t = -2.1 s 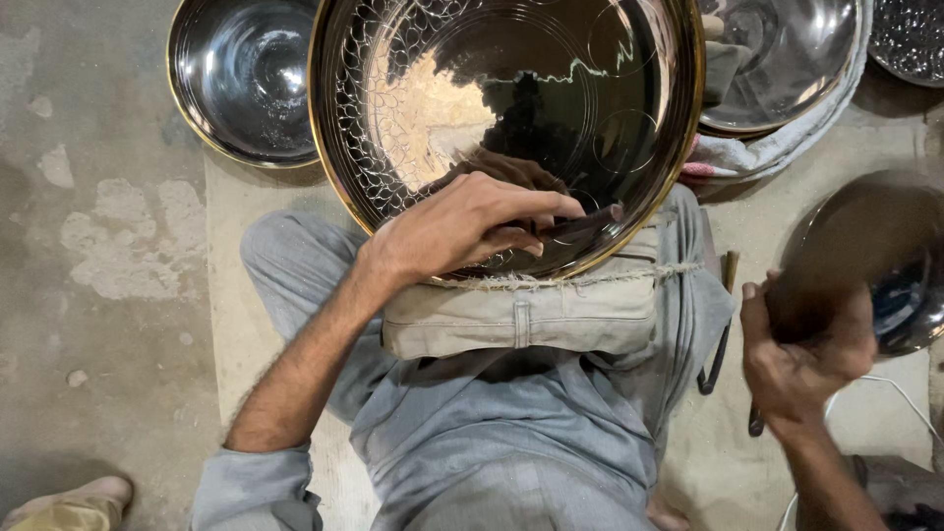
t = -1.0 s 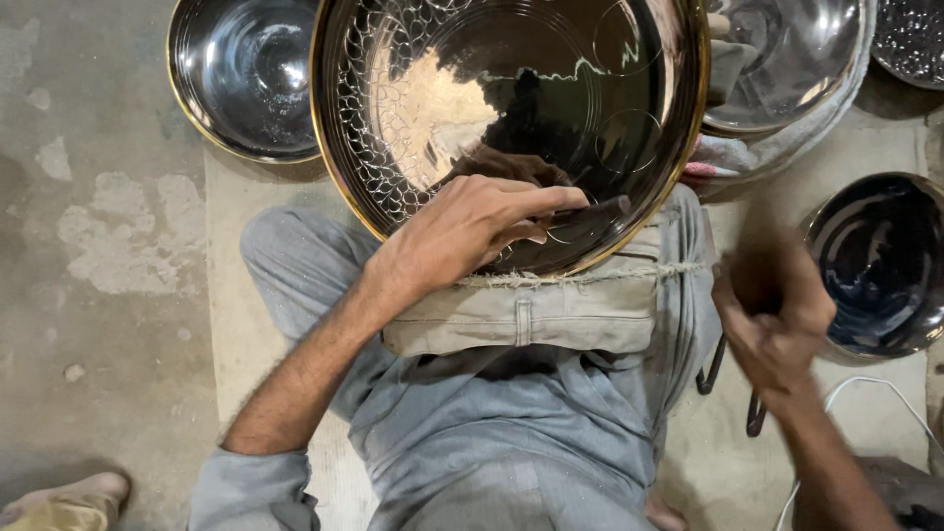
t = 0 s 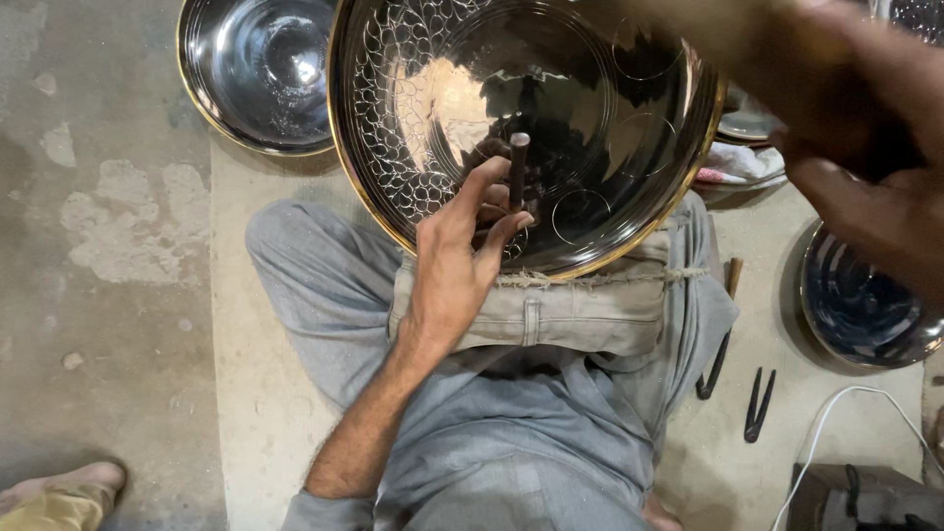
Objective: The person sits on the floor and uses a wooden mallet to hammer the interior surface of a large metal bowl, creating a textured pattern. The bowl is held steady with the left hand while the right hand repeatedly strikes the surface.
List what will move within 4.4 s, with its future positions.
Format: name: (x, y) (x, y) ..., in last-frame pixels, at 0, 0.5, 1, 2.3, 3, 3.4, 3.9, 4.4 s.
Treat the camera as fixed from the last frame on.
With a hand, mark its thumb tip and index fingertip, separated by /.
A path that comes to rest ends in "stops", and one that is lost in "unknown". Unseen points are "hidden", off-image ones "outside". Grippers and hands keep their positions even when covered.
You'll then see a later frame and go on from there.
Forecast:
wooden mallet stick: (767, 66) (714, 74) (651, 102) (697, 161) (786, 266) (681, 269) (784, 223) (831, 143)
small dark metal punch: (518, 173) (502, 174) (492, 181) (549, 171) (603, 234) (597, 246) (591, 206) (570, 180)
left hand: (523, 213)/(510, 162) (523, 212)/(497, 163) (515, 212)/(492, 165) (537, 210)/(548, 156) (551, 227)/(614, 206) (536, 225)/(598, 222) (545, 231)/(594, 186) (541, 214)/(571, 151)
right hand: (771, 145)/(771, 33) (756, 151)/(743, 30) (761, 145)/(700, 65) (774, 231)/(757, 141) (719, 286)/(766, 257) (696, 300)/(713, 279) (709, 274)/(751, 249) (734, 238)/(771, 192)

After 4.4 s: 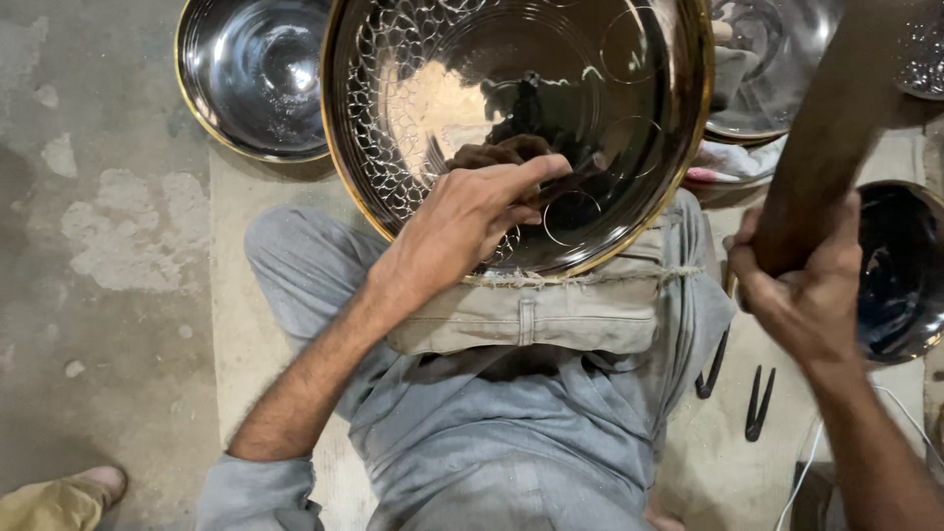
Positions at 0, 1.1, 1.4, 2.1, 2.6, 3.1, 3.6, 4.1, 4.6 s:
wooden mallet stick: (823, 140) (608, 60) (594, 114) (598, 104) (598, 109) (607, 106) (615, 114) (637, 116) (669, 144)
small dark metal punch: (565, 181) (474, 183) (473, 189) (476, 184) (484, 181) (500, 178) (509, 174) (518, 174) (537, 179)
left hand: (537, 216)/(566, 153) (507, 210)/(466, 170) (510, 210)/(461, 178) (513, 207)/(464, 162) (512, 206)/(468, 160) (513, 210)/(480, 154) (515, 211)/(494, 152) (518, 210)/(506, 148) (523, 215)/(532, 161)
right hand: (730, 236)/(765, 189) (702, 98)/(647, 8) (700, 112)/(628, 45) (752, 114)/(664, 35) (690, 115)/(626, 44) (739, 126)/(673, 47) (727, 148)/(677, 63) (741, 169)/(693, 86) (761, 203)/(726, 120)

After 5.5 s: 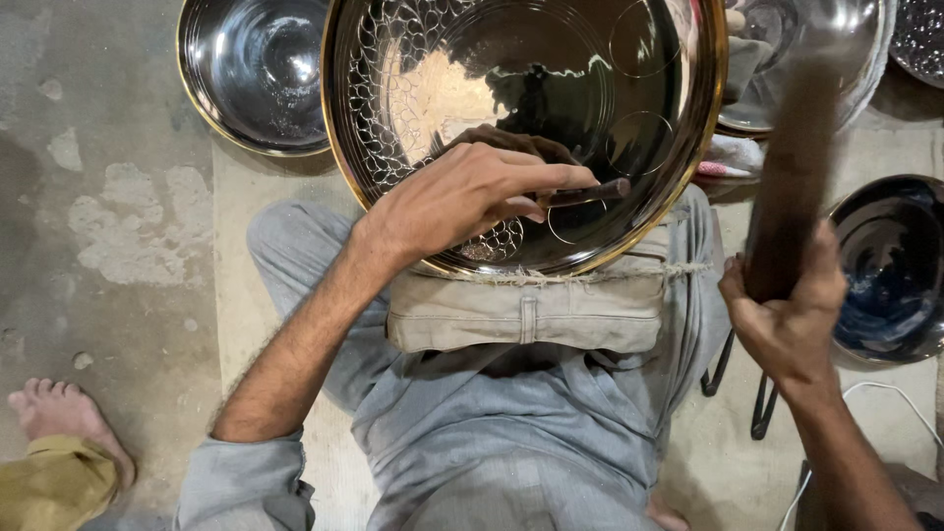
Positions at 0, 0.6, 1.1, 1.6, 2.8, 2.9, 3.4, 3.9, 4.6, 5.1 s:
wooden mallet stick: (791, 184) (684, 153) (767, 67) (571, 42) (555, 89) (525, 86) (539, 94) (555, 91) (579, 87) (685, 65)
small dark metal punch: (587, 195) (562, 167) (514, 147) (470, 166) (464, 176) (465, 176) (466, 180) (472, 177) (483, 164) (493, 145)
left hand: (545, 219)/(601, 171) (527, 204)/(557, 139) (518, 192)/(499, 134) (505, 193)/(467, 158) (503, 187)/(463, 172) (504, 191)/(462, 170) (505, 190)/(461, 174) (508, 191)/(463, 169) (514, 191)/(470, 144) (513, 185)/(491, 127)
right hand: (736, 261)/(775, 211) (761, 237)/(769, 169) (775, 151)/(779, 38) (692, 87)/outside (697, 94)/(607, 11) (693, 93)/(607, 3) (667, 85)/(584, 12) (678, 75)/(589, 1) (694, 78)/(625, 8) (732, 166)/(755, 49)

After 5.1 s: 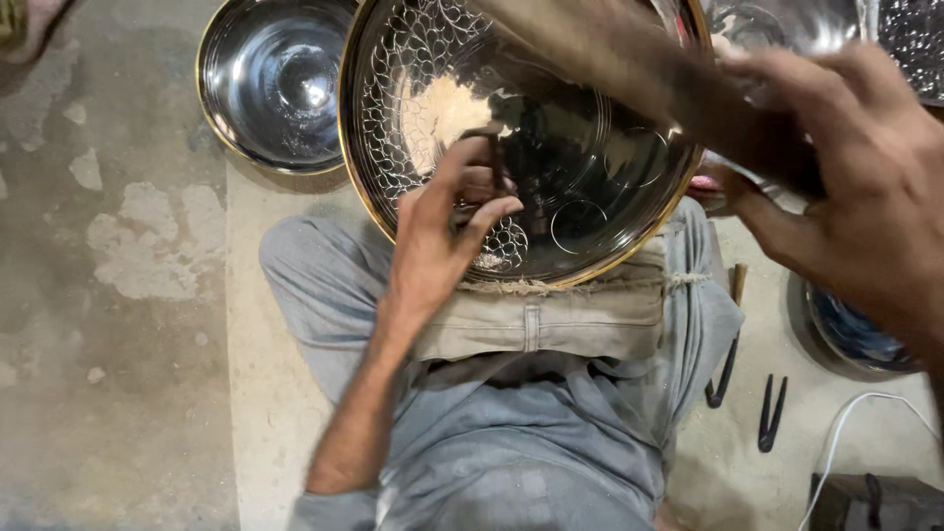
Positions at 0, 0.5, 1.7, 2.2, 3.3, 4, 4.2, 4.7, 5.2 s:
wooden mallet stick: (679, 86) (708, 185) (677, 223) (727, 257) (676, 209) (763, 237) (723, 236) (725, 192) (706, 74)
small dark metal punch: (497, 162) (562, 189) (555, 192) (578, 227) (548, 191) (570, 206) (566, 204) (467, 159) (442, 169)
left hand: (517, 200)/(495, 145) (530, 229)/(569, 166) (529, 229)/(557, 164) (538, 249)/(590, 211) (532, 233)/(548, 167) (532, 239)/(574, 183) (530, 240)/(570, 182) (474, 195)/(457, 127) (456, 214)/(431, 151)
right hand: (727, 180)/(744, 70) (717, 271)/(756, 201) (728, 294)/(731, 222) (704, 312)/(758, 256) (729, 273)/(735, 205) (729, 292)/(799, 228) (738, 295)/(771, 234) (678, 271)/(724, 233) (662, 168)/(709, 116)

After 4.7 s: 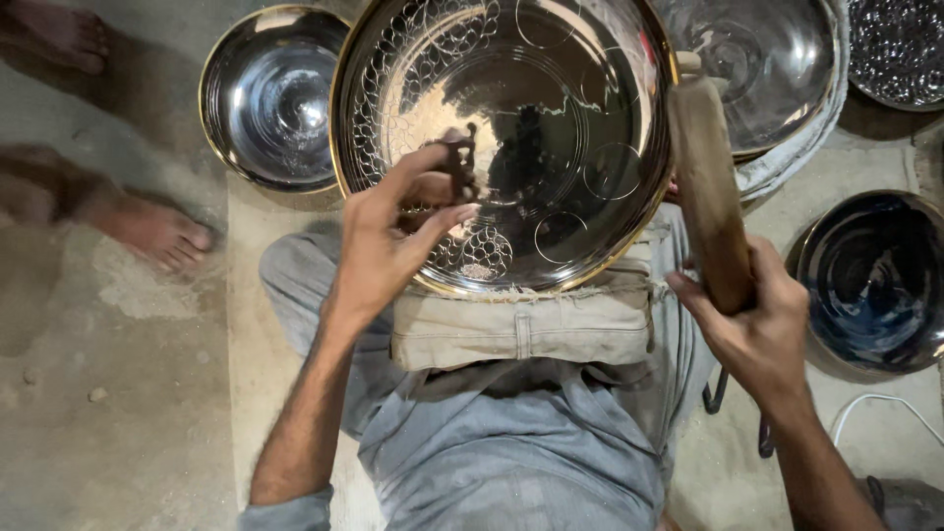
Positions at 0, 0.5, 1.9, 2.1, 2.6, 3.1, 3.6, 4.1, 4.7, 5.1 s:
wooden mallet stick: (711, 199) (685, 87) (831, 257) (796, 173) (695, 176) (690, 200) (735, 189) (703, 221) (740, 219) (691, 234)
small dark metal punch: (459, 174) (435, 185) (525, 195) (532, 192) (571, 207) (558, 203) (558, 199) (569, 206) stops
left hand: (466, 209)/(448, 144) (449, 228)/(424, 168) (534, 240)/(514, 172) (541, 238)/(523, 173) (552, 247)/(575, 186) (546, 244)/(555, 185) (548, 243)/(556, 184) (552, 249)/(569, 186) (551, 251)/(575, 192) (542, 246)/(564, 188)
right hand: (669, 277)/(712, 239) (649, 178)/(690, 127) (632, 277)/(656, 270) (663, 263)/(691, 235) (703, 254)/(745, 184) (758, 266)/(737, 185) (743, 261)/(769, 162) (751, 283)/(753, 204) (758, 266)/(792, 189) (751, 293)/(743, 216)

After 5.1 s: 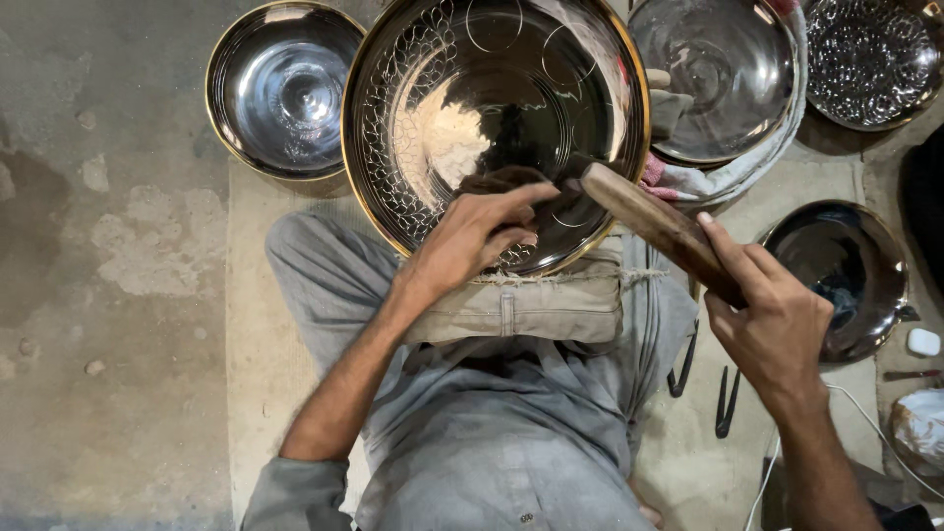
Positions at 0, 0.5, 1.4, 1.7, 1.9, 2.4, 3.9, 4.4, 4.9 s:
wooden mallet stick: (664, 233) (663, 190) (609, 145) (582, 132) (583, 153) (644, 154) (634, 127) (609, 140) (696, 142)
small dark metal punch: (553, 204) (504, 198) (496, 205) (489, 206) (493, 211) (520, 199) (501, 201) (491, 204) (345, 190)
left hand: (527, 239)/(550, 186) (524, 228)/(496, 184) (525, 228)/(490, 197) (524, 227)/(484, 207) (526, 229)/(488, 203) (530, 226)/(516, 178) (520, 231)/(489, 183) (521, 226)/(486, 194) (390, 187)/(328, 170)
right hand: (716, 290)/(710, 219) (721, 255)/(716, 180) (660, 182)/(626, 117) (646, 184)/(608, 105) (657, 179)/(595, 113) (713, 179)/(664, 138) (703, 165)/(690, 114) (647, 158)/(618, 125) (644, 167)/(669, 134)

